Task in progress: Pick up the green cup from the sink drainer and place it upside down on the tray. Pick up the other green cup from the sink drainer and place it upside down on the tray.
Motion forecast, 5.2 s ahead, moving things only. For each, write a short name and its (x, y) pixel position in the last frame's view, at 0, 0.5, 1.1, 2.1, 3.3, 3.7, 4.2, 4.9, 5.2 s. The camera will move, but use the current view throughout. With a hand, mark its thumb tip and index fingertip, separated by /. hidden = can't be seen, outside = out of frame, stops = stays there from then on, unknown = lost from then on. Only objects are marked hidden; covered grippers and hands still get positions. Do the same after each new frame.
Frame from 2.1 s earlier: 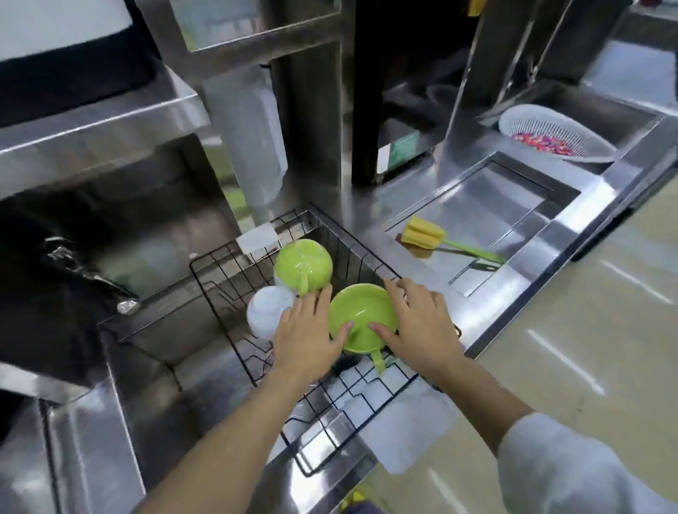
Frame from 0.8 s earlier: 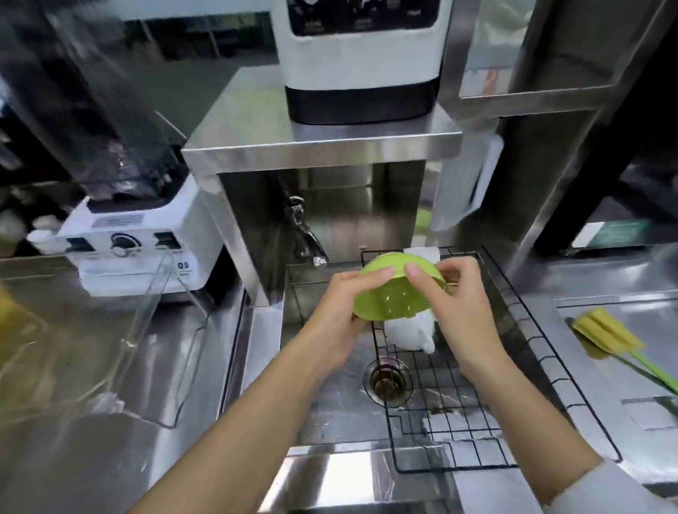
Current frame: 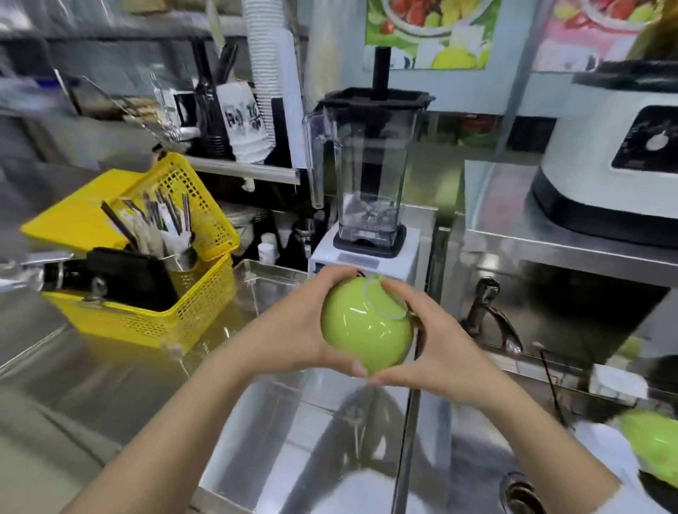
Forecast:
large green cup: (367, 323) (337, 331) stops
green cup: (648, 443) (648, 443) (648, 443) (656, 442) outside (600, 299) (292, 254) (263, 298) (272, 296)
left hand: (369, 376)/(363, 270) (329, 373)/(337, 295) (367, 317)/(372, 260) outside/(648, 398) outside (628, 269)/(612, 240) (260, 221)/(270, 218) (244, 275)/(249, 270) (283, 273)/(274, 256)
right hand: (365, 387)/(373, 281) (326, 376)/(340, 293) (356, 349)/(376, 271) (662, 446)/outside outside (561, 347)/outside (265, 295)/(299, 216) (243, 317)/(259, 260) (270, 287)/(285, 238)

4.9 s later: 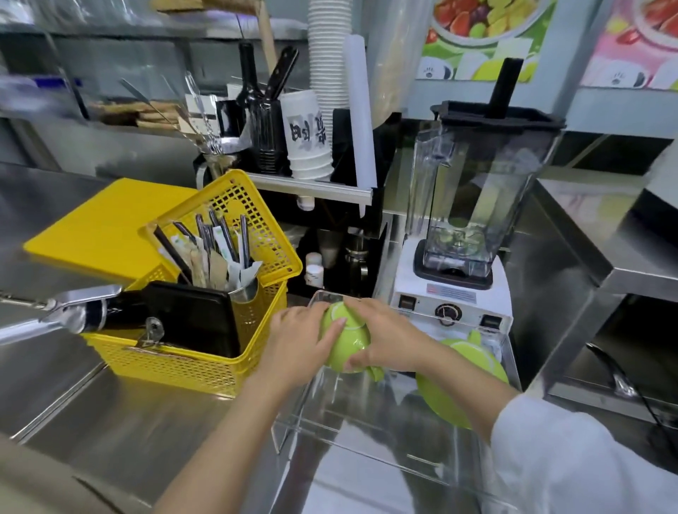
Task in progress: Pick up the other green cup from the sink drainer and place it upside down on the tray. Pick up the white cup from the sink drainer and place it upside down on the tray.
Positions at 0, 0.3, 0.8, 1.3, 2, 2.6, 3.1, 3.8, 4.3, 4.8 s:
green cup: (344, 337) (365, 337) (349, 328) stops
plain white cup: outside outside outside outside outside outside (410, 353) (335, 380) (331, 375) (342, 383)
left hand: (343, 318)/(333, 307) (398, 318)/(370, 292) outside outside outside outside (423, 414)/(395, 310) (343, 433)/(328, 347) (329, 419)/(324, 338) (360, 435)/(334, 349)
right hand: (341, 366)/(344, 295) (384, 335)/(389, 273) outside outside outside outside (438, 434)/(415, 315) (333, 443)/(334, 359) (322, 426)/(331, 358) (350, 431)/(350, 352)

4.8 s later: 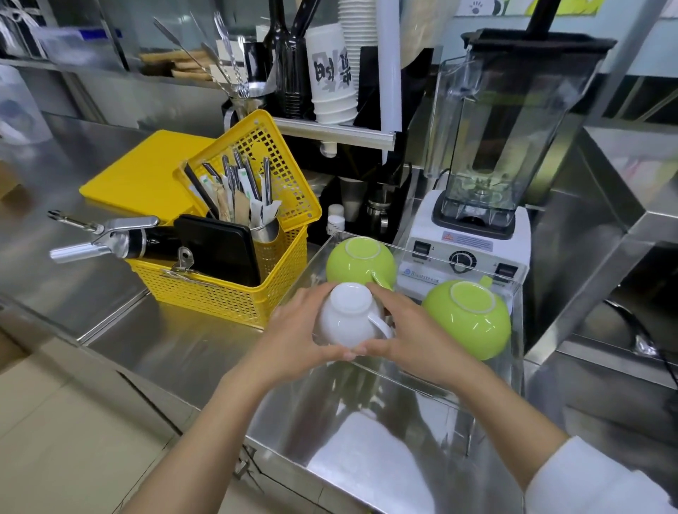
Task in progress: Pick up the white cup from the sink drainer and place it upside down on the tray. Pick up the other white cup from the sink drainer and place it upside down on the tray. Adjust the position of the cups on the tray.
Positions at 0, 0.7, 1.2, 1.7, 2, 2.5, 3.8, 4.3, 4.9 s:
white cup with logo and gold handle: outside outside outside outside outside outside (474, 352) (458, 357) (448, 358)
left hand: (359, 354)/(342, 282) (561, 334)/(529, 268) outside outside outside outside (497, 395)/(495, 322) (464, 399)/(469, 313) (444, 384)/(467, 310)
right hand: (350, 349)/(357, 284) (588, 332)/(598, 283) outside outside outside outside (477, 411)/(472, 317) (448, 398)/(466, 312) (444, 389)/(452, 325)

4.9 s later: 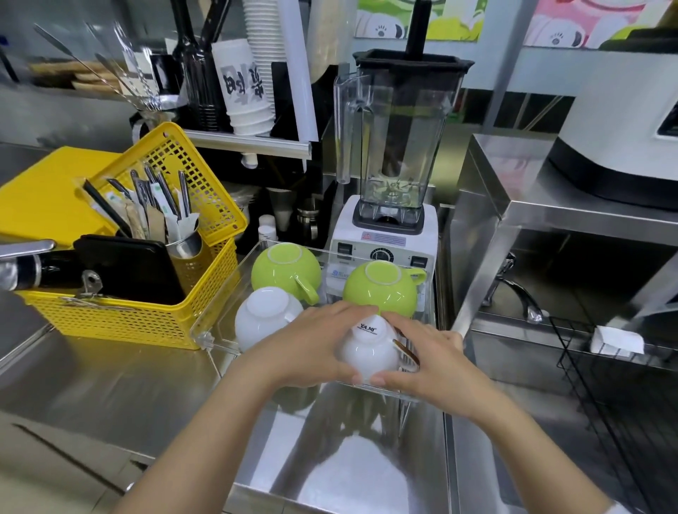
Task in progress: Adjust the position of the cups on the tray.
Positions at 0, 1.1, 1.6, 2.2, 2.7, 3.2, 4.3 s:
large green cup: (380, 290) (369, 287) (364, 282) (364, 282) (343, 286) (357, 291) (355, 281)
green cup: (286, 271) (286, 271) (286, 271) (286, 271) (294, 273) (284, 268) (267, 266)
left hand: (364, 372)/(380, 301) (373, 265)/(369, 272) (378, 308)/(383, 297) (372, 335)/(378, 313) (295, 244)/(299, 242) (280, 264)/(286, 258) (267, 311)/(274, 299)
right hand: (363, 375)/(365, 315) (387, 280)/(386, 275) (393, 373)/(383, 306) (398, 353)/(394, 303) (314, 304)/(322, 264) (308, 290)/(321, 276) (292, 337)/(303, 317)

